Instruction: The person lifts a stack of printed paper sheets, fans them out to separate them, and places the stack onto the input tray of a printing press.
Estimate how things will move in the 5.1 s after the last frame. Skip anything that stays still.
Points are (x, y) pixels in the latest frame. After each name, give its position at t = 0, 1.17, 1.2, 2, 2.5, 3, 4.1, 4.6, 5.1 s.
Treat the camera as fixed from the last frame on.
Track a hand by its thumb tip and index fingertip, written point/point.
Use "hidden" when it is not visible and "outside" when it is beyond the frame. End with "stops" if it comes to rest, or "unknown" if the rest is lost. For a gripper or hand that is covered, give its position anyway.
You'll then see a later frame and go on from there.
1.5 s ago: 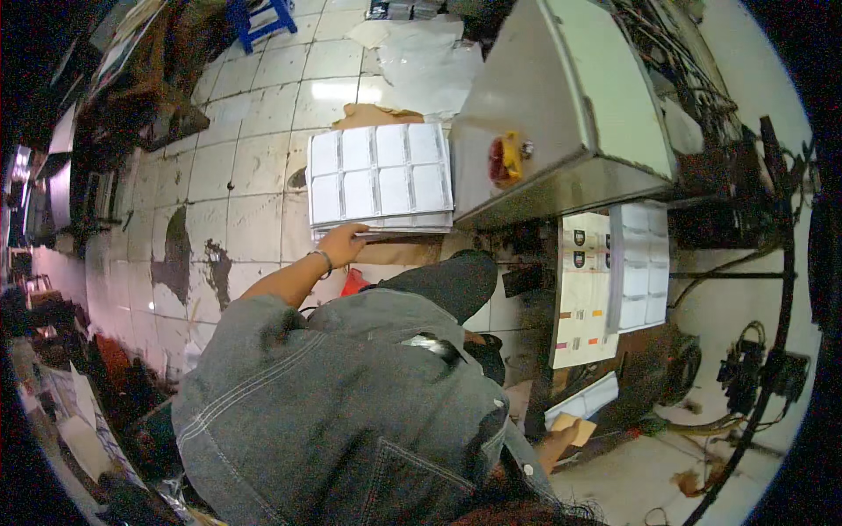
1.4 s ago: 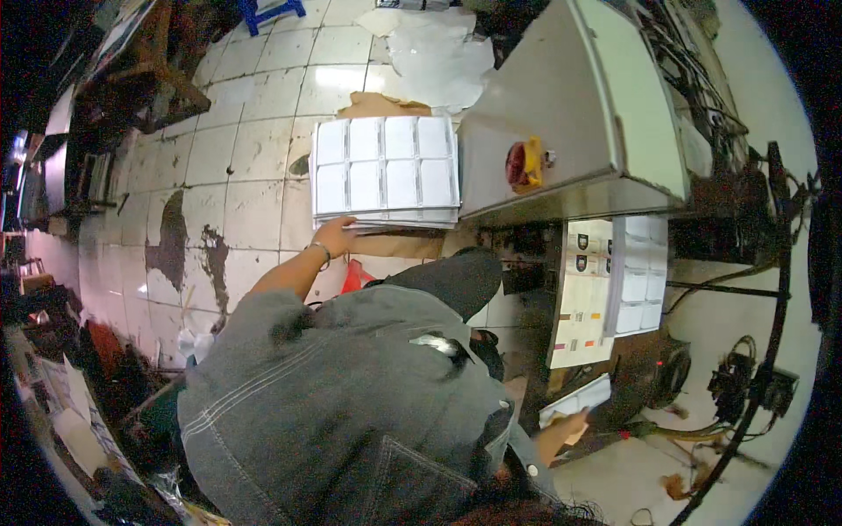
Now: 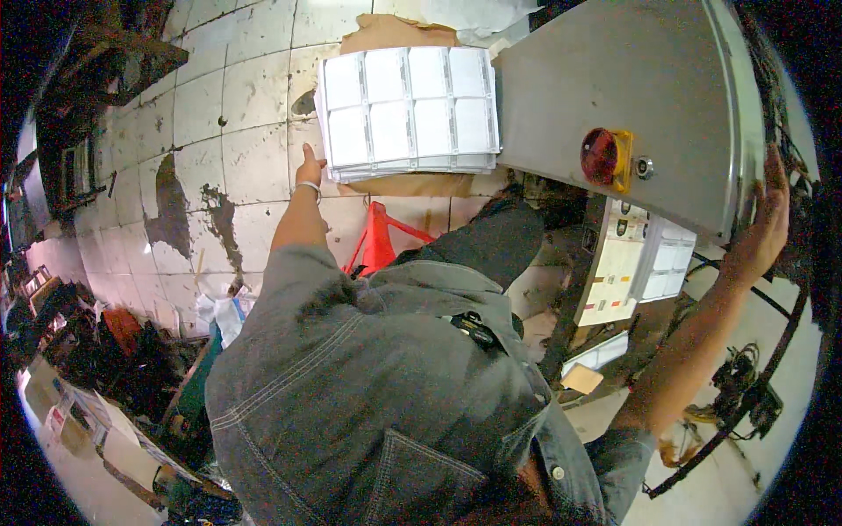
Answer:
stack of printed white sheets: (409, 105) (412, 100) (412, 100) (413, 99) (410, 102) (403, 99) (340, 44) (422, 181) (637, 185)
left hand: (306, 145)/(323, 163) (338, 136)/(337, 145) (339, 136)/(337, 145) (360, 128)/(356, 140) (375, 131)/(381, 134) (393, 136)/(376, 143) unknown
right hand: (781, 191)/(776, 153) (767, 178)/(770, 161) (766, 177)/(769, 160) (769, 181)/(771, 159) (770, 185)/(772, 163) (773, 178)/(773, 155) (528, 186)/(603, 137) (493, 238)/(494, 204) (662, 390)/(678, 343)

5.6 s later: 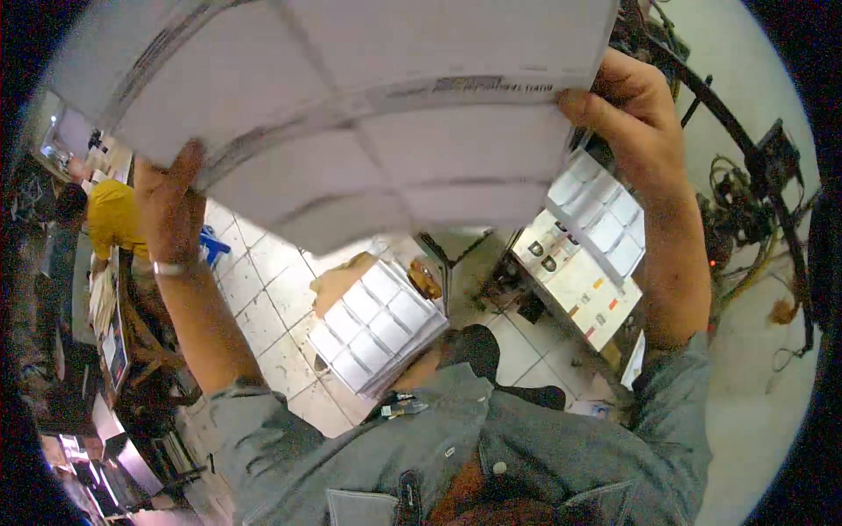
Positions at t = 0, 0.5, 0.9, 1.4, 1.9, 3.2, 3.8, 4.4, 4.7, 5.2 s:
stack of printed white sheets: (349, 112) (382, 30) (384, 18) (395, 2) (378, 34) (396, 15) (386, 51) (394, 29) (397, 41) (400, 43)
left hand: (197, 143)/(188, 114) (273, 72)/(268, 63) (278, 49)/(273, 33) (262, 40)/(282, 41) (240, 78)/(244, 68) (262, 58)/(283, 60) (249, 71)/(264, 56) (267, 60)/(277, 56) (258, 68)/(273, 55) (262, 77)/(276, 69)
right hand: (569, 103)/(545, 69) (498, 71)/(505, 48) (489, 31)/(503, 14) (532, 44)/(530, 41) (507, 71)/(518, 52) (522, 61)/(532, 61) (510, 85)/(523, 58) (501, 86)/(522, 61) (520, 93)/(541, 69) (512, 89)/(538, 61)

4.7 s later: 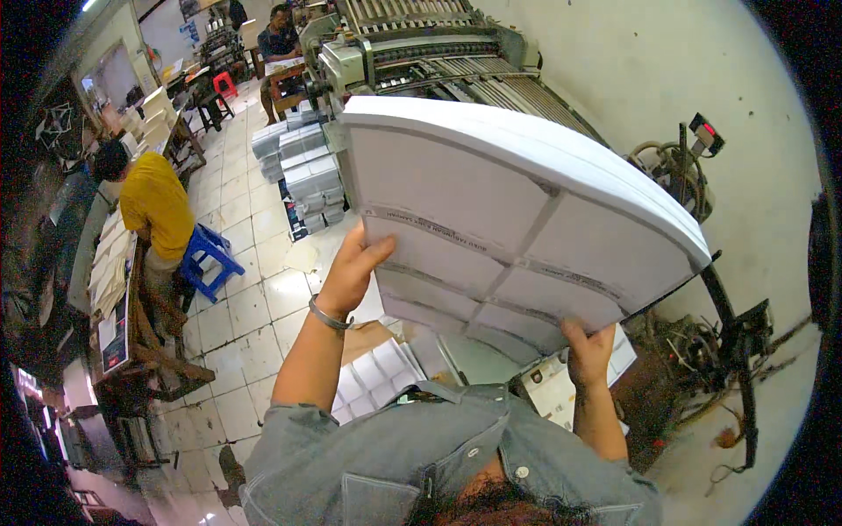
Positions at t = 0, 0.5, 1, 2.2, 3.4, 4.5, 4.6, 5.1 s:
stack of printed white sheets: (508, 260) (509, 263) (485, 257) (518, 270) (530, 279) (526, 288) (530, 292) (564, 281)
left hand: (391, 238)/(398, 214) (388, 241)/(395, 223) (398, 252)/(389, 228) (404, 242)/(406, 228) (413, 266)/(414, 241) (425, 286)/(426, 258) (425, 292)/(427, 265) (429, 331)/(414, 306)
right hand: (570, 323)/(591, 296) (567, 320)/(591, 295) (544, 329)/(574, 295) (563, 334)/(588, 313) (664, 335)/(702, 290) (597, 255)/(574, 158) (595, 256)/(576, 158) (608, 219)/(593, 138)

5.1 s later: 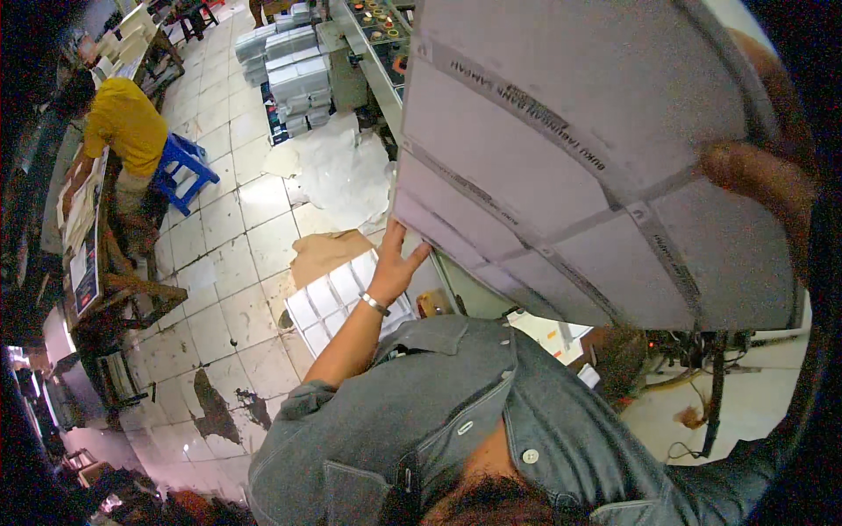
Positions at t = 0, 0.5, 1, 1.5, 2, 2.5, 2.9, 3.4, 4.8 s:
stack of printed white sheets: (592, 204) (582, 199) (532, 222) (511, 234) (517, 229) (511, 239) (509, 249) stops
left hand: (416, 244)/(398, 216) (397, 174)/(419, 170) (378, 122)/(379, 119) (381, 166)/(376, 140) (405, 150)/(398, 129) (401, 176)/(390, 137) (394, 195)/(381, 153) (391, 195)/(382, 156) (391, 188)/(385, 165)
right hand: (693, 146)/(681, 57) (758, 184)/(755, 158) (626, 315)/(649, 298) (591, 323)/(616, 304) (594, 318)/(618, 302) (581, 321)/(608, 302) (581, 326)/(604, 308) stops

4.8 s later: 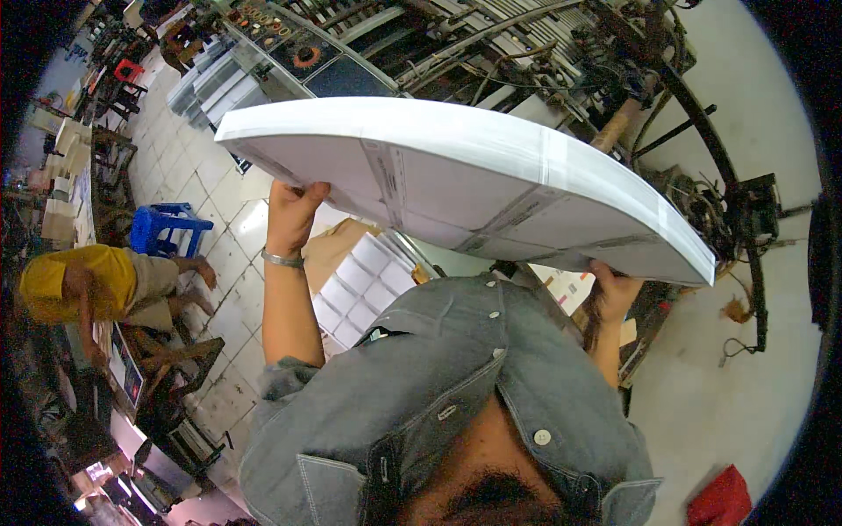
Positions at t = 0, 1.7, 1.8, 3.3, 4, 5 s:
stack of printed white sheets: (474, 204) (483, 211) (486, 211) (493, 210) (494, 204) (572, 379)
left hand: (330, 185)/(321, 163) (281, 185)/(290, 175) (282, 185)/(289, 174) (300, 184)/(292, 170) (273, 176)/(282, 160) (544, 309)/(527, 301)
right hand: (591, 263)/(614, 242) (585, 270)/(595, 248) (586, 270)/(595, 248) (579, 265)/(598, 246) (602, 258)/(623, 242) (595, 420)/(604, 407)

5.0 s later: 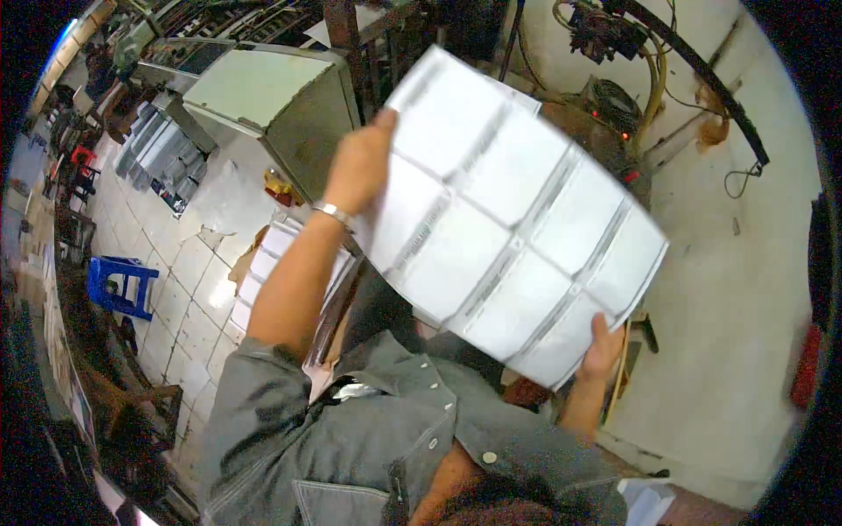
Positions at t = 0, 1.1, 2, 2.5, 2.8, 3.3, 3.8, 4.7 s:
left hand: (390, 121)/(383, 143) (439, 135)/(413, 140) (448, 135)/(432, 117) (393, 235)/(352, 218) (409, 245)/(386, 225) (428, 230)/(391, 216) (414, 213)/(379, 211) (408, 205)/(387, 198)
right hand: (602, 313)/(608, 294) (585, 307)/(584, 291) (583, 299)/(578, 292) (580, 288)/(573, 283) (584, 282)/(577, 279) (585, 282)/(576, 279) (581, 282)/(573, 278) (566, 287)/(562, 282)

